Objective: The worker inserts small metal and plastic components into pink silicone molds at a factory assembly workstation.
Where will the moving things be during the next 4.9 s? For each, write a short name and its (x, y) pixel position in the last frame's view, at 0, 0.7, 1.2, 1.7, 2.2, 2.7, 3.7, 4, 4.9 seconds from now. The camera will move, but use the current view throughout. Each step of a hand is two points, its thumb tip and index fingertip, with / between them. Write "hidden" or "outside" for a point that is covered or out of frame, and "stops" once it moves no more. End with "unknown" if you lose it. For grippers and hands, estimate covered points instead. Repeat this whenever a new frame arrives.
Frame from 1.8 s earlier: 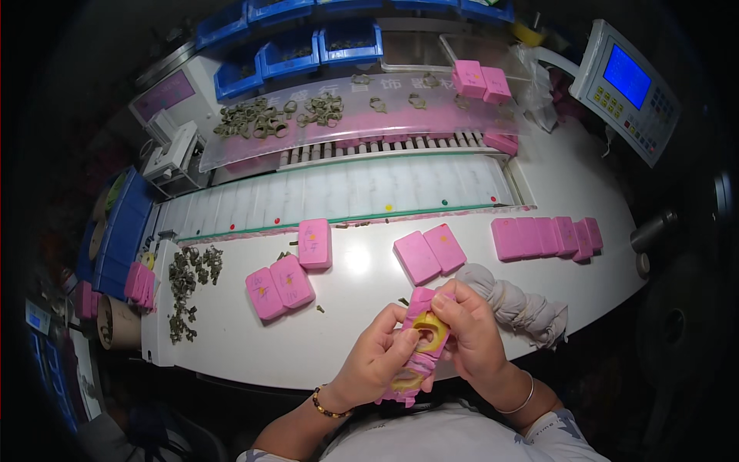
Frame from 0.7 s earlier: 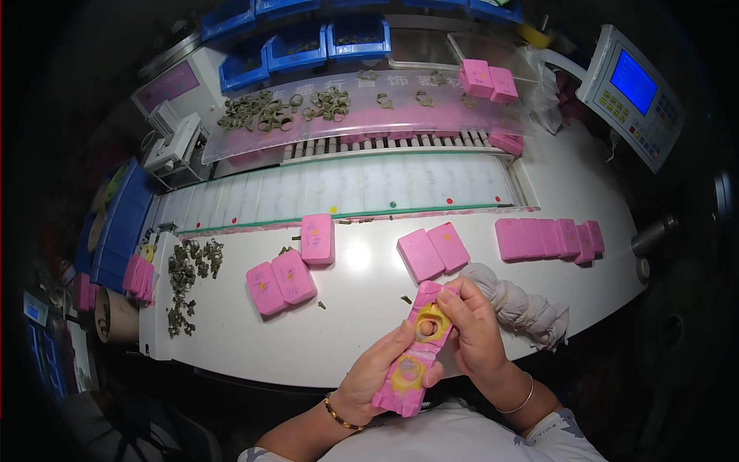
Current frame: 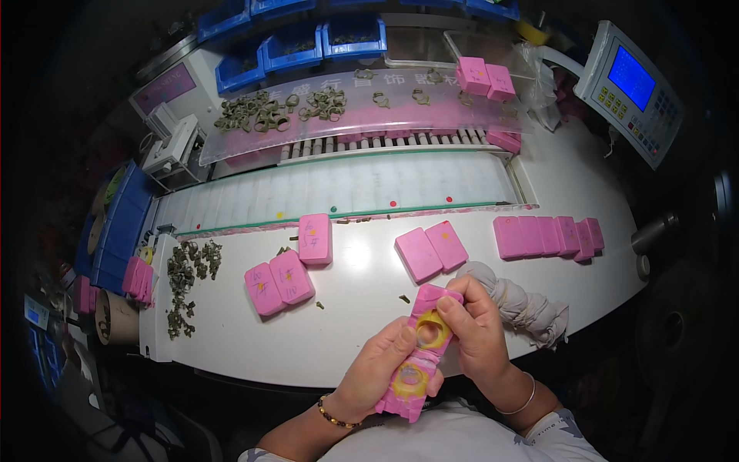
left hand: (409, 325)/(436, 333) (419, 336)/(425, 335) (418, 340)/(423, 328) (418, 342)/(424, 326) (416, 345)/(421, 333) (411, 339)/(418, 332) (406, 331)/(418, 331) (406, 333)/(418, 332) (412, 343)/(425, 332)
right hand: (445, 298)/(443, 304) (434, 297)/(434, 312) (427, 306)/(430, 317) (429, 302)/(429, 315) (434, 303)/(433, 313) (437, 302)/(437, 309) (430, 304)/(432, 310) (430, 306)/(435, 310) (436, 306)/(435, 313)

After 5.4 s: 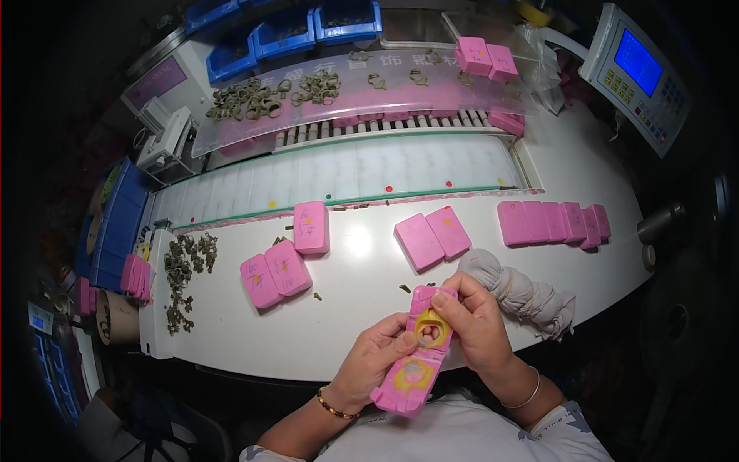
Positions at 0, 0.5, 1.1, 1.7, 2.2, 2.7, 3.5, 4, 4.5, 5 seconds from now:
left hand: (412, 333)/(429, 322) (412, 334)/(421, 330) (414, 337)/(413, 323) (391, 343)/(391, 345) (398, 354)/(393, 357) (397, 341)/(393, 323) (417, 348)/(422, 323) (419, 354)/(425, 328) stops
right hand: (437, 298)/(437, 301) (435, 298)/(438, 303) (432, 312)/(436, 304) (434, 358)/(436, 360) (432, 359)/(441, 369) (432, 345)/(438, 328) (428, 299)/(434, 297) (430, 301)/(433, 301) stops

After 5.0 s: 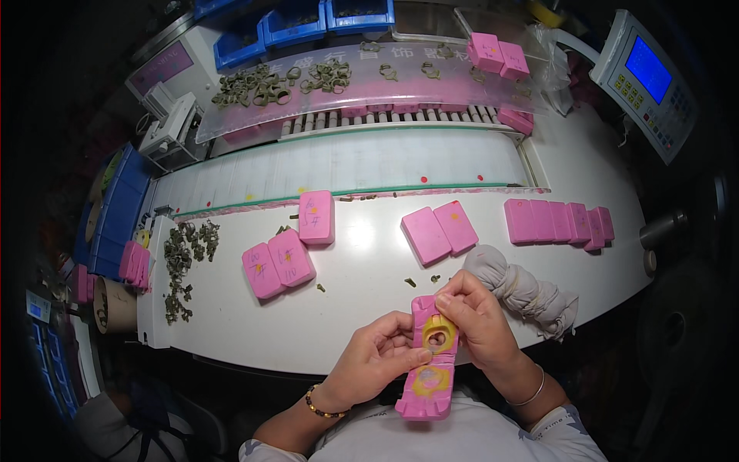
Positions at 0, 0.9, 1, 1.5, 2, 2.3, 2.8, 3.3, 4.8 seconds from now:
pink hinged silicone mold with yellow cavity: (431, 358) (435, 346) (418, 337) (373, 295) (399, 296) (383, 286) (397, 267) (410, 260) (427, 306)
gray-blue mold plug with pink base: (438, 311) (438, 311) (438, 311) (440, 316) (481, 290) (512, 268) (458, 311) hidden hidden
left hand: (427, 354)/(430, 328) (423, 341)/(423, 316) (406, 331)/(402, 305) (361, 302)/(353, 286) (396, 317)/(370, 290) (412, 316)/(379, 267) (418, 300)/(391, 265) (408, 306)/(408, 272) (423, 334)/(415, 318)
right hand: (440, 298)/(442, 299) (444, 301)/(445, 287) (463, 287)/(464, 266) (442, 323)/(440, 303) (488, 275)/(482, 257) (502, 270)/(500, 254) (461, 316)/(469, 294) (445, 300)/(444, 290) (427, 340)/(447, 325)

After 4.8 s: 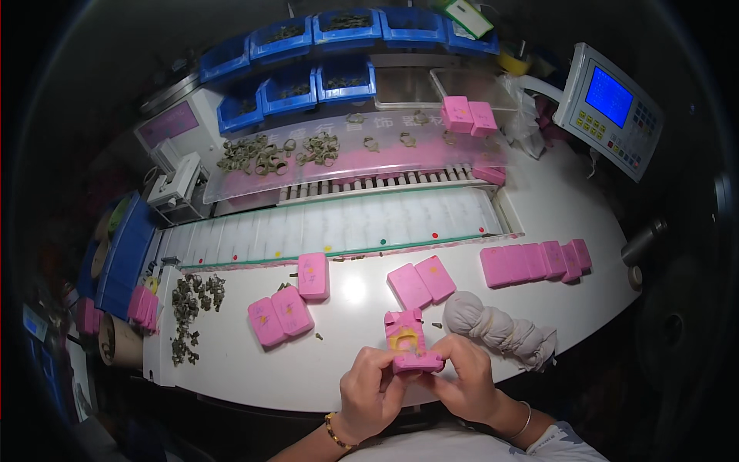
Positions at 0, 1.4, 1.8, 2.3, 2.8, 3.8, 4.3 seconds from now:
pink hinged silicone mold with yellow cavity: (411, 346) (415, 355) (423, 345) (433, 337) (405, 341) (416, 363) (406, 365)
left hand: (410, 371)/(401, 357) (424, 374)/(403, 348) (427, 368)/(405, 331) (434, 363)/(410, 325) (413, 354)/(402, 325) (394, 348)/(405, 339) (384, 333)/(392, 344)
right hand: (413, 375)/(429, 360) (412, 361)/(432, 354) (425, 351)/(427, 334) (443, 333)/(445, 324) (432, 346)/(433, 325) (422, 333)/(415, 322) (401, 368)/(421, 320)

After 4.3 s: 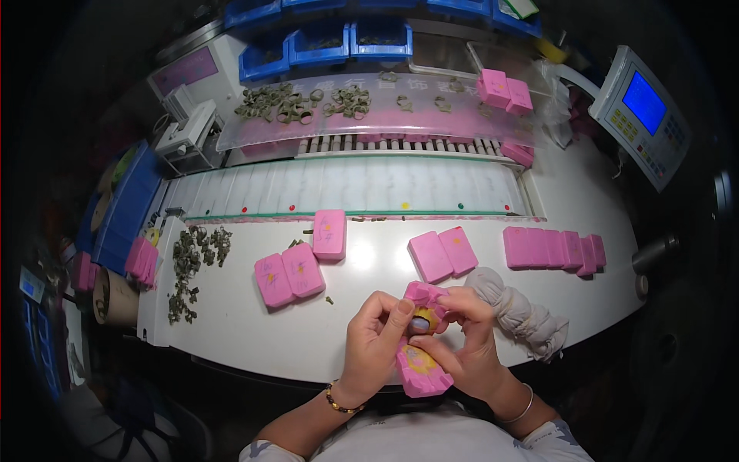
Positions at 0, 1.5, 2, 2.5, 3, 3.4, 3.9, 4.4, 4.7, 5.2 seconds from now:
pink hinged silicone mold with yellow cavity: (423, 340) (429, 346) (437, 347) (443, 350) (442, 352) (445, 350) (451, 343) (447, 351) (451, 349) (455, 350)
gray-blue mold plug with pink base: (420, 325) (426, 333) (434, 336) (437, 345) (436, 346) (442, 340) (447, 336) hidden hidden hidden
left hand: (403, 303)/(408, 316) (410, 309)/(408, 323) (417, 311)/(412, 327) (423, 314)/(417, 336) (424, 318)/(419, 338) (428, 335)/(433, 320) (432, 338)/(434, 314) (427, 338)/(432, 311) (429, 338)/(432, 311) (434, 340)/(433, 314)
right hand: (415, 342)/(444, 292) (424, 348)/(436, 331) (430, 349)/(435, 328) (434, 357)/(440, 342) (434, 360)/(443, 346) (439, 350)/(449, 335) (448, 342)/(463, 330) (442, 348)/(445, 331) (453, 351)/(448, 338) (457, 354)/(452, 344)

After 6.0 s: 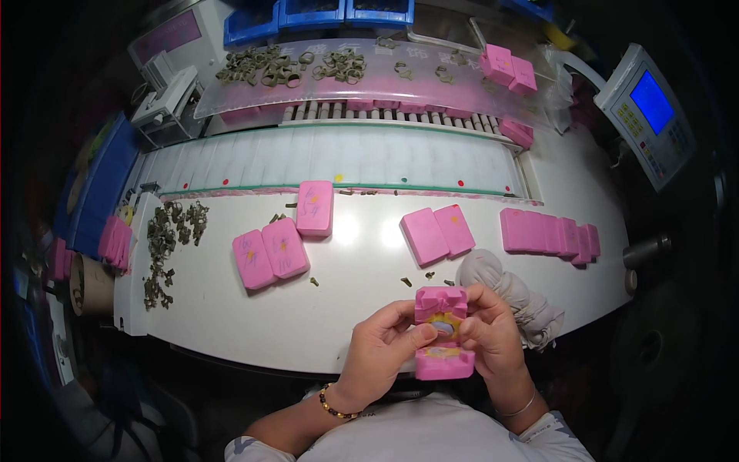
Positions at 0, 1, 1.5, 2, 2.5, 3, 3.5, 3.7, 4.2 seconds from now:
pink hinged silicone mold with yellow cavity: (442, 336) (428, 342) (437, 335) (444, 326) (443, 334) (427, 336) (422, 317) (426, 315) (413, 302)
gray-blue mold plug with pink base: (442, 328) (429, 325) (442, 312) (438, 316) (436, 329) (427, 335) hidden hidden hidden
left hand: (430, 330)/(433, 303) (420, 322)/(420, 295) (425, 326)/(421, 287) (423, 321)/(423, 294) (421, 330)/(425, 308) (414, 330)/(418, 307) (396, 309)/(405, 294) (409, 319)/(413, 294) (425, 329)/(402, 298)
right hand: (454, 327)/(456, 301) (431, 342)/(428, 304) (443, 319)/(429, 295) (444, 316)/(432, 289) (442, 332)/(444, 307) (437, 340)/(439, 311) (435, 337)/(429, 283) (431, 338)/(433, 289) (432, 336)/(440, 272)

